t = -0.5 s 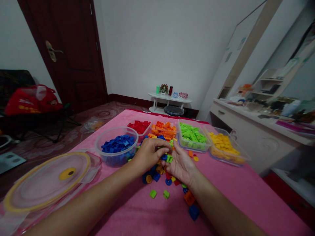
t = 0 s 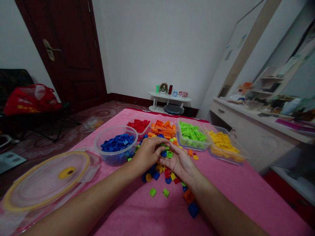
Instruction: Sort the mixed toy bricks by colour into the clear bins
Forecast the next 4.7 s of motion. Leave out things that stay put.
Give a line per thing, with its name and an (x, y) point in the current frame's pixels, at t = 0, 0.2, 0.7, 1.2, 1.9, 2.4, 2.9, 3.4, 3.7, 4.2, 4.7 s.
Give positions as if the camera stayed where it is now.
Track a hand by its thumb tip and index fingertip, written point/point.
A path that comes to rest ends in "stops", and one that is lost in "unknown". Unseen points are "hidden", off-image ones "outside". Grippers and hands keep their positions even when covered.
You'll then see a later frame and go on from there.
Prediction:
handful of green bricks: (169, 153) (166, 155) (174, 144) hidden hidden hidden hidden hidden hidden hidden hidden
handful of blue bricks: hidden hidden hidden hidden hidden (156, 155) (155, 143) hidden hidden hidden hidden
left hand: (164, 148)/(171, 143) (163, 148)/(170, 141) (162, 149)/(168, 138) (163, 152)/(165, 143) (153, 145)/(158, 144) (156, 161)/(160, 152) (158, 146)/(160, 144) unknown
right hand: (169, 143)/(165, 143) (164, 149)/(164, 145) (176, 142)/(177, 139) (190, 120)/(188, 120) (164, 151)/(162, 149) (169, 165)/(165, 158) (173, 149)/(172, 151) (166, 142)/(164, 141) (165, 150)/(160, 146) (166, 159)/(159, 151) (169, 142)/(167, 139)

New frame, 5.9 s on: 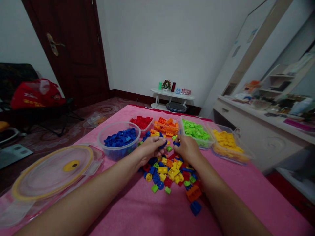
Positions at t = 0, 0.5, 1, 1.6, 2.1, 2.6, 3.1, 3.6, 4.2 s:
handful of blue bricks: (161, 147) (162, 148) (122, 111) hidden hidden hidden hidden hidden hidden
handful of green bricks: hidden hidden hidden hidden hidden hidden (176, 136) (188, 126) hidden
left hand: (170, 140)/(167, 145) (164, 136)/(168, 139) (135, 110)/(134, 114) (151, 143)/(153, 140) (169, 172)/(171, 165) (161, 157)/(166, 154) (162, 150)/(165, 145) (163, 144)/(166, 140) (170, 164)/(172, 165)
right hand: (176, 145)/(176, 143) (159, 146)/(156, 141) (184, 127)/(183, 130) (169, 152)/(164, 148) (177, 144)/(171, 138) (176, 147)/(167, 140) (173, 135)/(172, 132) (194, 120)/(191, 123) (183, 147)/(181, 145)

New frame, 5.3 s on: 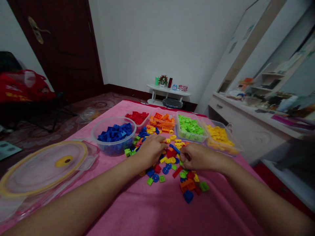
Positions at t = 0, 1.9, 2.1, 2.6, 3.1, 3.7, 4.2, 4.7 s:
green rectangular brick: (204, 187) (205, 185) (192, 165) (171, 146) (162, 141) hidden hidden hidden
handful of green bricks: hidden (160, 145) (159, 144) (158, 138) (152, 131) (178, 121) (196, 115) hidden
left hand: (167, 151)/(169, 150) (164, 139)/(166, 139) (164, 139)/(166, 138) (157, 132)/(161, 133) (146, 122)/(156, 124) (170, 140)/(174, 133) (163, 135)/(167, 129) (152, 141)/(156, 141)
right hand: (187, 163)/(187, 163) (208, 189)/(202, 181) (197, 169)/(193, 167) (172, 152)/(173, 150) (164, 137)/(162, 139) (166, 138)/(162, 138) (196, 107)/(194, 111) (169, 145)/(167, 143)

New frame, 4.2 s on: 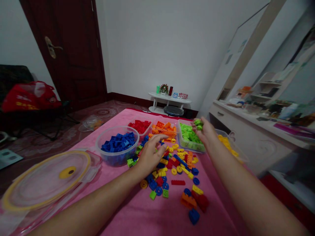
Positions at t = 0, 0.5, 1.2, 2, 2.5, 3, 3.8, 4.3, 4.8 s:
handful of green bricks: hidden hidden hidden hidden hidden hidden (164, 158) (163, 158) (167, 144)
left hand: (167, 146)/(170, 139) (155, 151)/(159, 151) (156, 160)/(163, 157) (142, 136)/(147, 135) (142, 135)/(146, 133) (142, 135)/(147, 133) (147, 147)/(154, 147) (146, 162)/(147, 159) (160, 140)/(164, 129)
right hand: (198, 117)/(195, 121) (172, 155)/(169, 153) (168, 150)/(167, 151) (156, 148)/(151, 146) (139, 153)/(137, 148) (137, 167)/(129, 169) (176, 153)/(172, 154) (165, 160)/(159, 154) (168, 138)/(165, 138)

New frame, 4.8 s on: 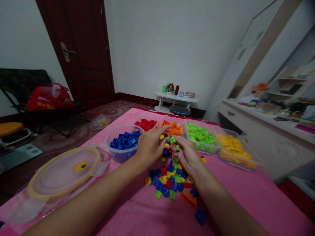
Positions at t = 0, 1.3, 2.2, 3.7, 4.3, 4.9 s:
handful of green bricks: (174, 143) (189, 137) (190, 139) hidden hidden hidden
left hand: (167, 139)/(171, 128) (178, 183)/(181, 173) (172, 144)/(174, 138) (166, 158)/(171, 155) stops
right hand: (175, 137)/(172, 137) (188, 138)/(188, 138) (191, 123)/(187, 131) (181, 158)/(177, 155) (178, 158)/(175, 157) (178, 158)/(176, 158)

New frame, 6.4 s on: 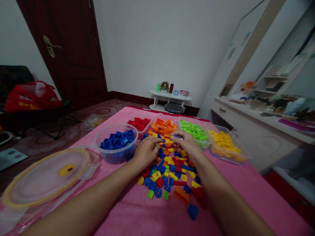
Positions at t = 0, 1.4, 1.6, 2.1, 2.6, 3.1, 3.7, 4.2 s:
handful of blue bricks: (179, 137) (173, 141) (162, 145) (140, 127) hidden hidden hidden hidden
right hand: (170, 137)/(170, 137) (167, 145)/(167, 144) (158, 148)/(155, 140) (174, 131)/(174, 127) (174, 143)/(171, 142) (171, 144)/(167, 142) (170, 151)/(167, 148) (170, 135)/(165, 138)

